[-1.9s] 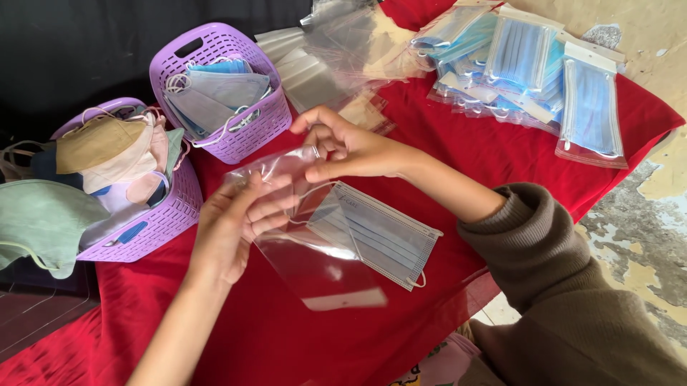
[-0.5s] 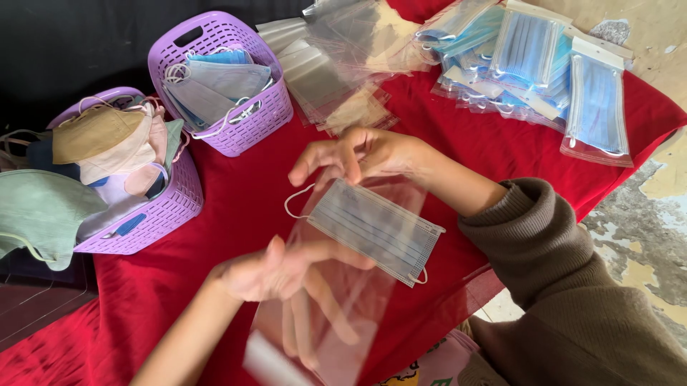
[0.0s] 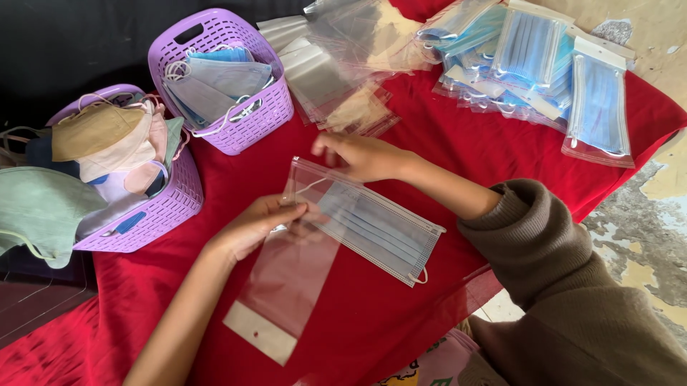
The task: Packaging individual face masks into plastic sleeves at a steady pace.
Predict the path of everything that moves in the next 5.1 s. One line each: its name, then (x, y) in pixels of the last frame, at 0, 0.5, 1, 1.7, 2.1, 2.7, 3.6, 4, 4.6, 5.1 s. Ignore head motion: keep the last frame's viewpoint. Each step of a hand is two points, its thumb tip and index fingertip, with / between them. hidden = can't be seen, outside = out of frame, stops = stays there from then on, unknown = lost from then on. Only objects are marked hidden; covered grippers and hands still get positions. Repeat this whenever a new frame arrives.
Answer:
clear plastic sleeve with white header: (292, 261) (280, 250) (304, 248) (321, 232) (324, 241) (323, 247) (311, 265) stops
blue surgical face mask: (378, 232) (381, 236) (364, 214) (401, 141) (390, 121) (365, 128) (365, 159) (361, 154) (344, 159) (341, 161)
left hand: (305, 206)/(318, 210) (299, 207)/(305, 202) (293, 200)/(301, 197) (300, 186)/(316, 182) (315, 196)/(325, 195) (317, 200)/(330, 199) (321, 195)/(330, 202) (313, 195)/(325, 185) (319, 198)/(332, 186) (310, 194)/(322, 178)
right hand: (326, 182)/(316, 160) (346, 200)/(344, 180) (320, 173)/(319, 166) (356, 113)/(359, 106) (330, 107)/(328, 95) (311, 129)/(311, 123) (311, 164)/(302, 164) (319, 170)/(313, 168) (309, 181)/(286, 165) (345, 114)/(354, 93)

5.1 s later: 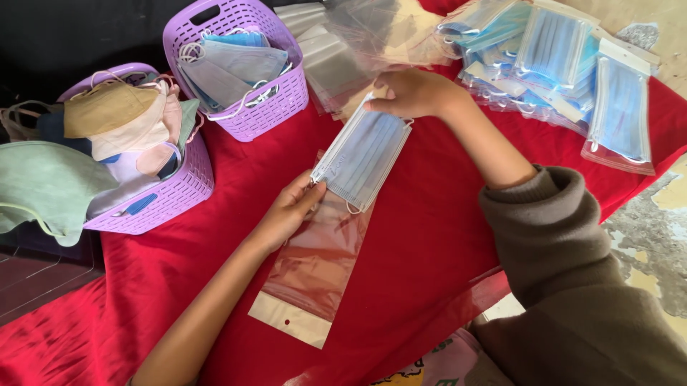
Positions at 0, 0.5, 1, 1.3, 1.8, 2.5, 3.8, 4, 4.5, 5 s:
clear plastic sleeve with white header: (317, 255) (321, 248) (324, 253) (320, 248) (329, 241) (333, 238) (308, 191) (313, 184) (338, 153) (507, 6)
blue surgical face mask: (362, 153) (364, 143) (367, 155) (355, 169) (342, 197) (337, 222) (313, 186) (319, 178) (350, 149) (506, 9)
left hand: (324, 186)/(337, 170) (324, 185)/(337, 171) (329, 190)/(346, 186) (327, 184)/(342, 175) (335, 189)/(337, 175) (328, 176)/(327, 160) (340, 199)/(311, 167) (344, 205)/(321, 166) (354, 221)/(354, 181) (345, 204)/(342, 170)
right hand: (364, 105)/(373, 85) (368, 112)/(370, 107) (371, 125)/(358, 115) (352, 132)/(356, 131) (338, 156)/(336, 139) (323, 151)/(323, 164) (322, 172)/(305, 147) (329, 173)/(315, 147) (381, 115)/(373, 107) (510, 31)/(520, 22)

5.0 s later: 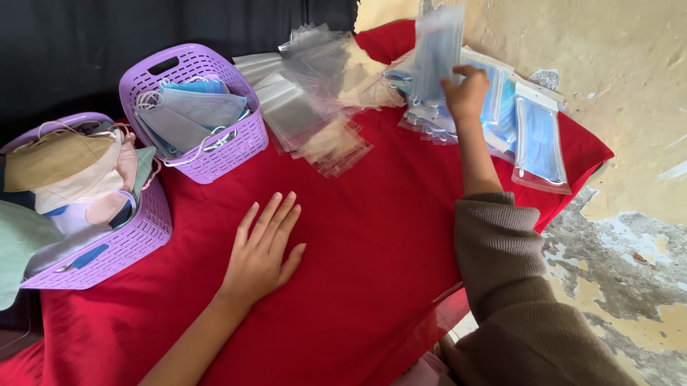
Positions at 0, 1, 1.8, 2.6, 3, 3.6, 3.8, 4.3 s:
clear plastic sleeve with white header: (437, 56) (435, 72) stops
blue surgical face mask: (437, 58) (435, 73) stops
blue surgical face mask: hidden hidden (170, 70) (310, 265) stops
left hand: (303, 240)/(297, 207) (168, 136)/(188, 126) (153, 52)/(156, 44) (328, 234)/(333, 227) (308, 199)/(308, 178) (315, 198)/(314, 167) (315, 198)/(314, 168) (315, 199)/(315, 174)
right hand: (443, 75)/(450, 68) (366, 157)/(372, 157) (355, 171)/(348, 157) (339, 169)/(332, 164) (337, 162)/(336, 156) (335, 172)/(328, 167) (333, 169)/(333, 163) (335, 165)/(332, 158)

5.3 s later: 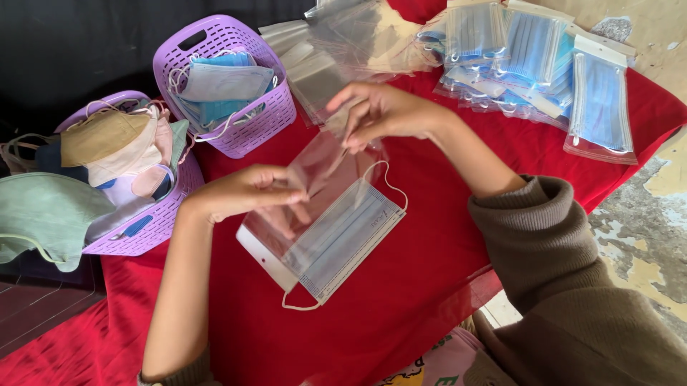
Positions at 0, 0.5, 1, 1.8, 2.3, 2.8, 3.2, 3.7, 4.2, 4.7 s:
blue surgical face mask: (343, 240) (343, 240) (343, 240) (349, 248) (371, 197) (378, 182) (364, 188) (400, 148) (409, 147) (401, 152)
clear plastic sleeve with white header: (309, 204) (298, 220) (331, 221) (254, 249) (279, 273) (294, 253) (326, 248) (335, 225) (341, 245) (343, 258)
left hand: (303, 200)/(308, 204) (276, 190)/(312, 204) (302, 181)/(315, 178) (242, 221)/(246, 219) (297, 220)/(293, 219) (308, 194)/(309, 189) (318, 188)/(317, 182) (324, 172)/(322, 176) (346, 192)/(341, 193) (349, 198)/(347, 194)
right hand: (353, 145)/(330, 109) (335, 170)/(324, 158) (334, 159)/(328, 151) (317, 256)/(303, 244) (330, 186)/(327, 184) (343, 169)/(338, 164) (328, 177)/(330, 163) (365, 139)/(361, 126) (378, 137)/(369, 127) (367, 147)/(358, 138)

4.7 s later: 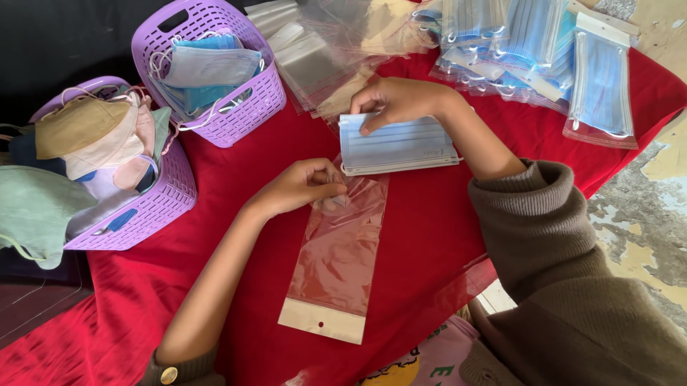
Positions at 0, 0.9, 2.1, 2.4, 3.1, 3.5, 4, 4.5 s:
blue surgical face mask: (397, 143) (392, 137) (390, 155) (390, 165) (395, 171) (394, 171) (384, 167) (376, 174)
clear plastic sleeve with white header: (338, 252) (343, 246) (337, 256) (323, 256) (313, 253) (313, 254) (306, 251) (303, 259)
left hand: (344, 190)/(342, 186) (342, 183)/(341, 187) (343, 182)/(338, 186) (342, 180)/(343, 182) (341, 180)/(342, 179) (342, 181)/(344, 180) (336, 178)/(336, 179) (331, 183)/(333, 168)
right hand: (362, 137)/(352, 128) (357, 129)/(352, 121) (352, 144)/(344, 137) (355, 161)/(345, 149) (357, 172)/(352, 166) (358, 171)/(357, 160) (364, 160)/(353, 146) (347, 162)/(344, 159)

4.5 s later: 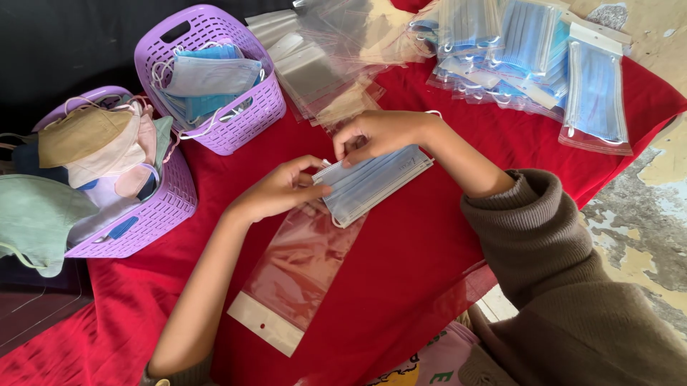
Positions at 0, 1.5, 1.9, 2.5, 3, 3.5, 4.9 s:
blue surgical face mask: (371, 180) (338, 148) (334, 149) (312, 161) (298, 181) (296, 187) (361, 133)
clear plastic sleeve with white header: (301, 265) (306, 229) (300, 218) (298, 207) (292, 206) (295, 198) (352, 137)
left hand: (328, 189)/(330, 173) (316, 159)/(314, 147) (319, 161)/(313, 141) (308, 159)/(303, 137) (314, 145)/(304, 135) (300, 133)/(289, 128) (361, 186)/(363, 153)
right hand: (343, 168)/(341, 165) (358, 128)/(345, 114) (347, 124)/(342, 114) (324, 135)/(319, 118) (311, 138)/(307, 124) (306, 142)/(303, 132) (387, 105)/(379, 105)

